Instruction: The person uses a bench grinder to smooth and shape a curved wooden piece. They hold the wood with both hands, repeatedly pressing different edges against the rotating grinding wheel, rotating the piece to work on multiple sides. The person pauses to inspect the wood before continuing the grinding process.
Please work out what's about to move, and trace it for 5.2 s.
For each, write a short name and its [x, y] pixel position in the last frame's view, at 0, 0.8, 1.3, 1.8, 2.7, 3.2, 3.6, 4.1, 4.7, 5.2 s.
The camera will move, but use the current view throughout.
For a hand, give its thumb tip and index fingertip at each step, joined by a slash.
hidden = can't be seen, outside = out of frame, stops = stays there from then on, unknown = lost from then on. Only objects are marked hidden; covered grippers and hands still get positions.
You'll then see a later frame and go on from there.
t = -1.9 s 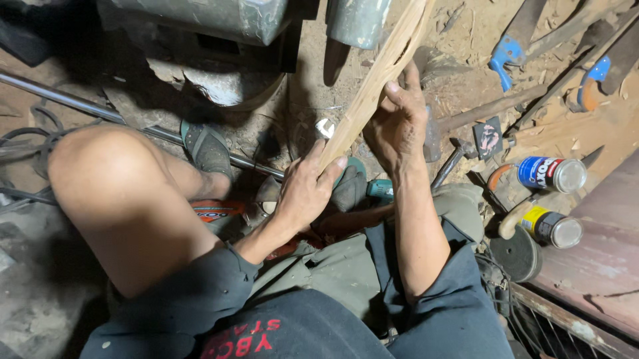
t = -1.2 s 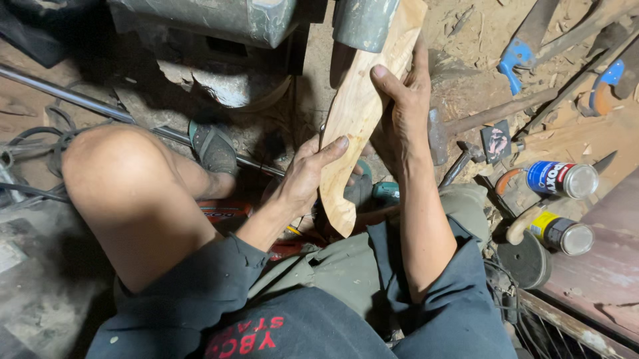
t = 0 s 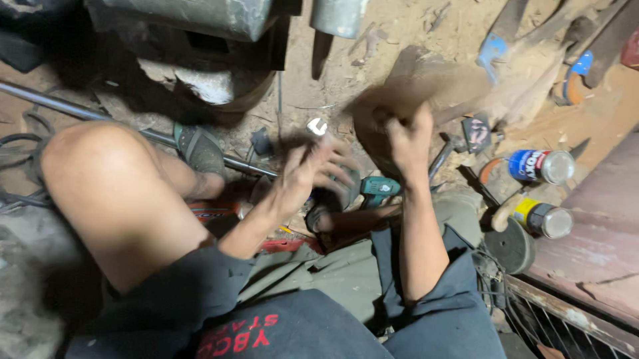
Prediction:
curved wooden piece: [404, 98] [367, 104] [382, 115] [375, 126] [310, 182] [350, 148] [342, 159] [306, 154] [300, 171] [394, 251]
left hand: [330, 142]/[345, 141] [334, 159]/[334, 136] [340, 172]/[349, 150] [332, 174]/[354, 154] [292, 147]/[316, 175] [336, 169]/[340, 149] [336, 172]/[339, 155] [304, 107]/[307, 90] [297, 115]/[295, 105] [393, 247]/[405, 234]
right hand: [382, 109]/[387, 85] [373, 91]/[381, 68] [430, 72]/[396, 68] [421, 76]/[375, 69] [338, 200]/[332, 164] [365, 157]/[358, 151] [356, 156]/[362, 128] [312, 126]/[315, 107] [303, 143]/[311, 124] [501, 221]/[496, 217]

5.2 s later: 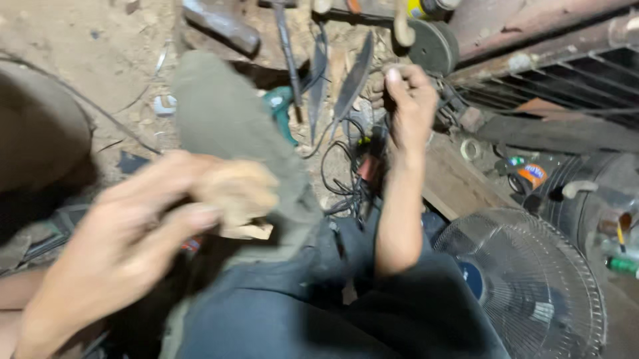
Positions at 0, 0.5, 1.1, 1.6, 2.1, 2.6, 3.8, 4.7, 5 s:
curved wooden piece: [240, 197] [213, 248] [238, 262] [238, 262] [266, 261] [273, 284] [260, 251] stops
large curved steel blade: [354, 78] [354, 78] [424, 74] [412, 93] [271, 101] [169, 92] [204, 61] [251, 38] [271, 49]
left hand: [215, 200]/[225, 174] [279, 231]/[282, 203] [196, 217]/[194, 190] [260, 170]/[256, 141] [258, 159]/[257, 123] [184, 151]/[171, 124] [196, 139]/[186, 132] [219, 92]/[217, 93] [230, 86]/[234, 88]
right hand: [391, 74]/[387, 73] [338, 126]/[336, 125] [369, 122]/[371, 121] [327, 192]/[322, 182] [330, 244]/[321, 208] [332, 248]/[334, 239] [325, 205]/[331, 207] [494, 164]/[487, 155] [493, 186]/[485, 179]

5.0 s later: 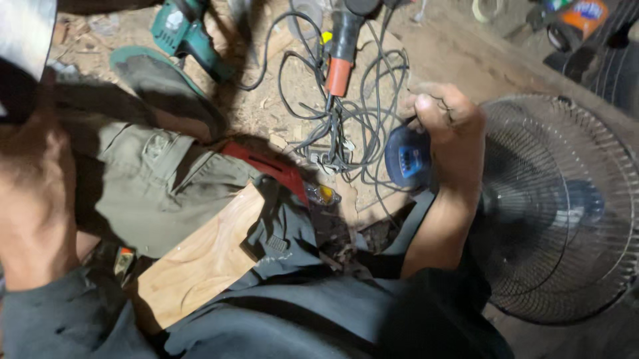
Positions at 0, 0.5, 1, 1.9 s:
large curved steel blade: [24, 45] outside outside outside
left hand: [23, 121]/[35, 119] [45, 122]/outside [42, 149]/outside [27, 256]/outside
right hand: [423, 99]/[413, 89] [377, 73]/[372, 73] [327, 103]/[343, 92] [125, 155]/[103, 124]

